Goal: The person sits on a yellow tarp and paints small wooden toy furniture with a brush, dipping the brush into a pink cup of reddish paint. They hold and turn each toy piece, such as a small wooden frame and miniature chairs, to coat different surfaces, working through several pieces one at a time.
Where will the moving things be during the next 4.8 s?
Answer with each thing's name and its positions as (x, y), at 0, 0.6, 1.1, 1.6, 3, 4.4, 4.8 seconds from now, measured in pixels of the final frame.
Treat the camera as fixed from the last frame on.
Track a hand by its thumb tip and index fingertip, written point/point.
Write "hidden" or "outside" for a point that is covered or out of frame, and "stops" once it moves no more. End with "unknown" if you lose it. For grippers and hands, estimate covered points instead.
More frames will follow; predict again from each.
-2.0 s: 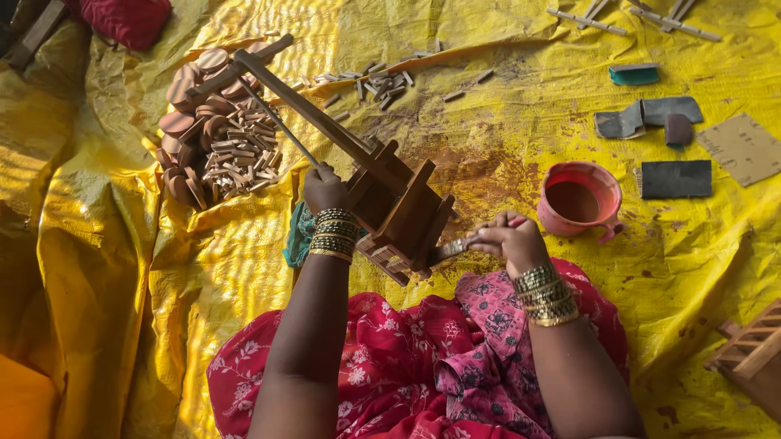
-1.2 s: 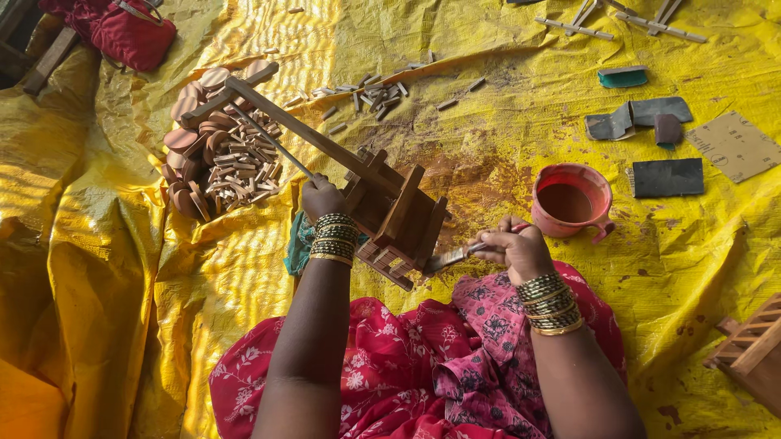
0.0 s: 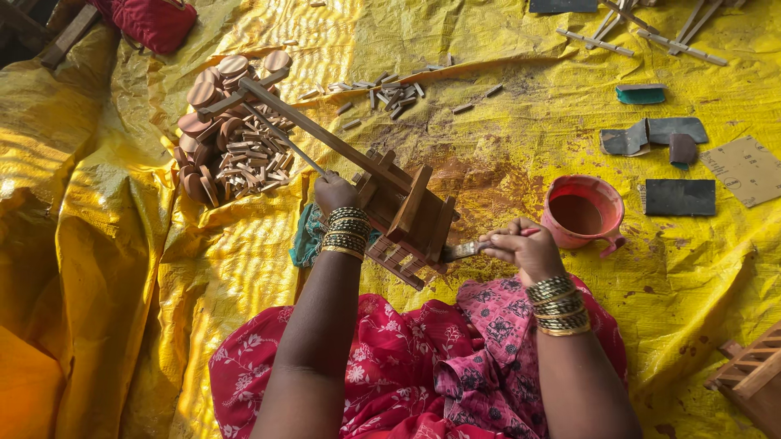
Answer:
wooden toy cart with long T-shaped pole: (397, 207) (396, 207) (401, 204) (404, 206) (419, 213) (454, 208) (458, 209)
paintbrush with red handle: (481, 246) (476, 234) (476, 210) (474, 240) (486, 200) (534, 210) (535, 209)
left hand: (325, 163)/(336, 176) (335, 162)/(343, 170) (339, 160)/(347, 172) (342, 161)/(353, 172) (375, 167)/(378, 175) (420, 157)/(420, 165) (427, 159)/(428, 168)
right hand: (497, 237)/(511, 233) (494, 226)/(508, 224) (492, 198)/(507, 201) (494, 225)/(507, 221) (492, 223)/(494, 228) (551, 213)/(564, 216) (558, 212)/(563, 211)

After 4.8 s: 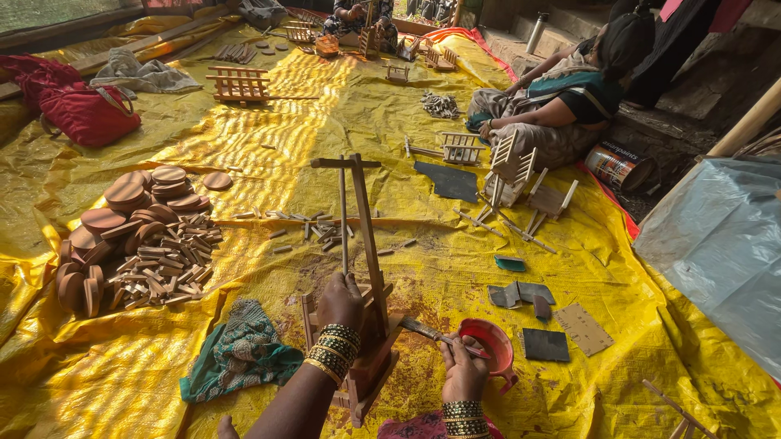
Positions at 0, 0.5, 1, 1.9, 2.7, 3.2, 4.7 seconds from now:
wooden toy cart with long T-shaped pole: (372, 329) (377, 330) (383, 331) (391, 336) (387, 336) (380, 331) (380, 325)
paintbrush with red handle: (439, 337) (443, 338) (446, 343) (452, 348) (460, 341) (521, 321) (440, 348)
left hand: (349, 277)/(348, 286) (355, 280)/(352, 286) (359, 282)/(359, 292) (372, 291)/(371, 299) (367, 287)/(366, 296) (363, 280)/(361, 290) (362, 275)/(358, 283)
right hand: (458, 340)/(463, 340) (463, 340)/(468, 337) (462, 343)/(466, 342) (472, 348)/(475, 344) (482, 347)/(483, 344) (558, 342)/(549, 343) (462, 339)/(463, 338)

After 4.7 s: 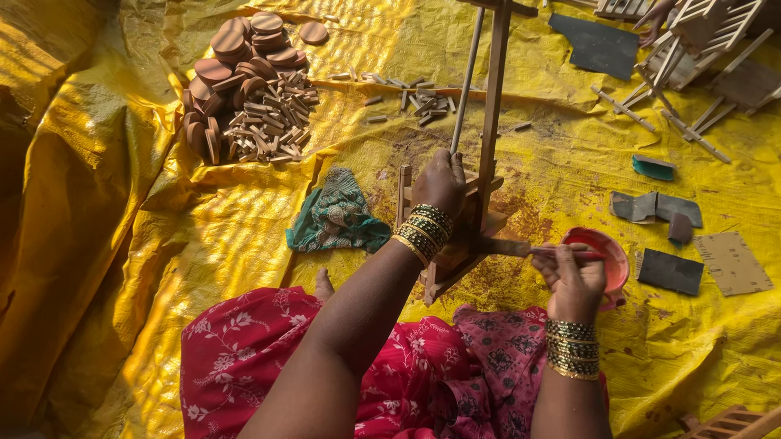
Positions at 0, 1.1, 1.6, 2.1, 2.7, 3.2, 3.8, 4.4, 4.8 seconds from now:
wooden toy cart with long T-shaped pole: (470, 213) (476, 199) (479, 205) (489, 224) (488, 223) (491, 226) (494, 225) (491, 218) (488, 218)
paintbrush with red handle: (535, 250) (522, 276) (521, 256) (540, 250) (536, 250) (537, 253) (530, 250) (511, 257) (515, 256)
left hand: (458, 155)/(452, 164) (463, 153)/(457, 157) (466, 151)/(460, 159) (488, 164)/(482, 176) (486, 164)/(479, 174) (490, 167)/(482, 178) (493, 169)/(485, 178) (489, 164)/(481, 173) (484, 164)/(477, 173)
right hand: (566, 245)/(567, 245) (536, 279)/(551, 274) (552, 257)/(560, 254) (565, 249)/(568, 247) (553, 253)/(559, 247) (556, 255)/(561, 250) (532, 260)/(536, 257) (513, 271)/(515, 267) (516, 268)/(519, 272)

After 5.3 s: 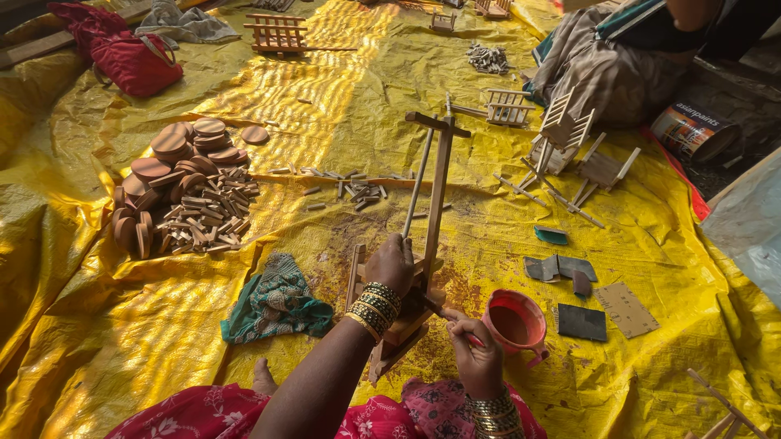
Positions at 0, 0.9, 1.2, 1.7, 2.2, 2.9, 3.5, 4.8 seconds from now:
wooden toy cart with long T-shaped pole: (416, 289) (394, 285) (389, 283) (392, 293) (392, 291) (380, 284) (369, 287) (385, 292)
paintbrush with red handle: (451, 318) (450, 324) (478, 315) (454, 306) (453, 313) (446, 312) (436, 292) (475, 299)
left hand: (409, 240)/(403, 249) (384, 235)/(378, 243) (377, 236)/(372, 244) (392, 249)/(390, 249) (386, 241)/(384, 241) (364, 234)/(364, 240) (349, 237)/(349, 248) (370, 244)/(365, 254)
right hand: (452, 330)/(456, 331) (474, 317)/(481, 311) (502, 312)/(512, 312) (467, 302)/(475, 299) (464, 308)/(474, 310) (460, 305)/(467, 310) (466, 304)/(475, 308) (500, 303)/(508, 308)

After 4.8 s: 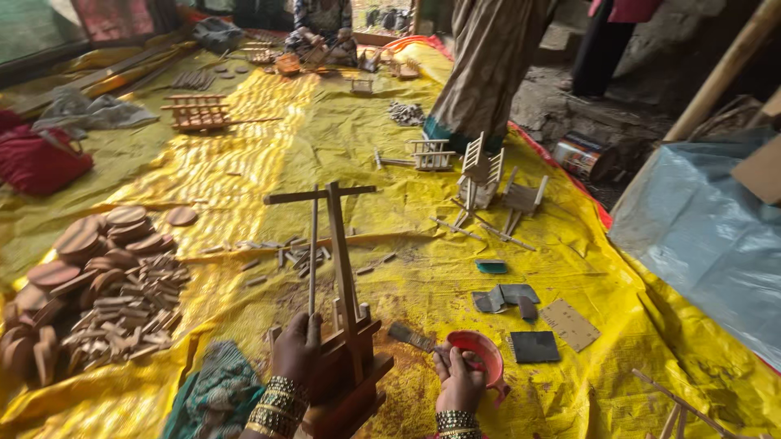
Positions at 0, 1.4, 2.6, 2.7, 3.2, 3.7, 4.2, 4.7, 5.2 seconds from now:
wooden toy cart with long T-shaped pole: (342, 363) (337, 351) (359, 373) (355, 369) (354, 375) stops
paintbrush with red handle: (433, 349) (366, 411) (381, 388) (380, 401) (461, 355) (436, 366) (432, 367) (445, 354) (450, 346)
left hand: (319, 315)/(315, 327) (308, 313)/(316, 321) (321, 341)/(341, 341) (323, 340)/(342, 342) (320, 337)/(337, 343) (336, 342)/(344, 346) (337, 344)/(337, 346) (339, 341)/(338, 352) (338, 345)/(336, 355)
right hand: (457, 347)/(465, 350) (379, 435)/(391, 438) (394, 408)/(404, 415) (391, 417)/(403, 427) (486, 366)/(499, 372) (457, 359)/(467, 366) (450, 362)/(464, 364) (463, 352)/(472, 357) (477, 349)/(487, 352)

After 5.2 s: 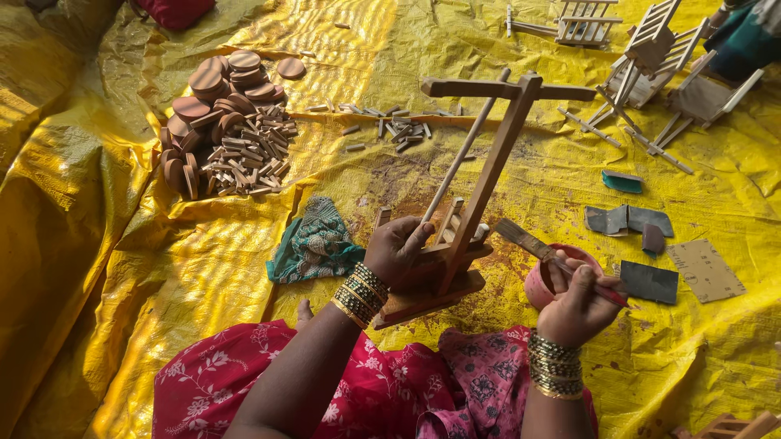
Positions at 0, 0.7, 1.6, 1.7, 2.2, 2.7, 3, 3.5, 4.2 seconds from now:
wooden toy cart with long T-shaped pole: (441, 259) (454, 263) (450, 253) (452, 252) (458, 256) (458, 261) (462, 259) (462, 260) (452, 257)
paintbrush with red handle: (552, 257) (543, 253) (513, 267) (525, 264) (531, 268) (522, 265) (534, 255) stops
left hand: (432, 227)/(428, 236) (442, 237)/(437, 239) (442, 216)/(436, 224) (446, 215)/(443, 219) (456, 219)/(449, 224) (453, 224)/(448, 231) (456, 225)/(451, 228) (454, 229)/(451, 231) (445, 223)/(443, 227)
right hand: (585, 269)/(596, 275) (562, 258)/(573, 262) (517, 279)/(525, 288) (532, 277)/(543, 285) (531, 279)/(539, 289) (520, 272)/(525, 278) (531, 260)/(536, 269) (538, 263)/(547, 268) (568, 263)/(560, 257)

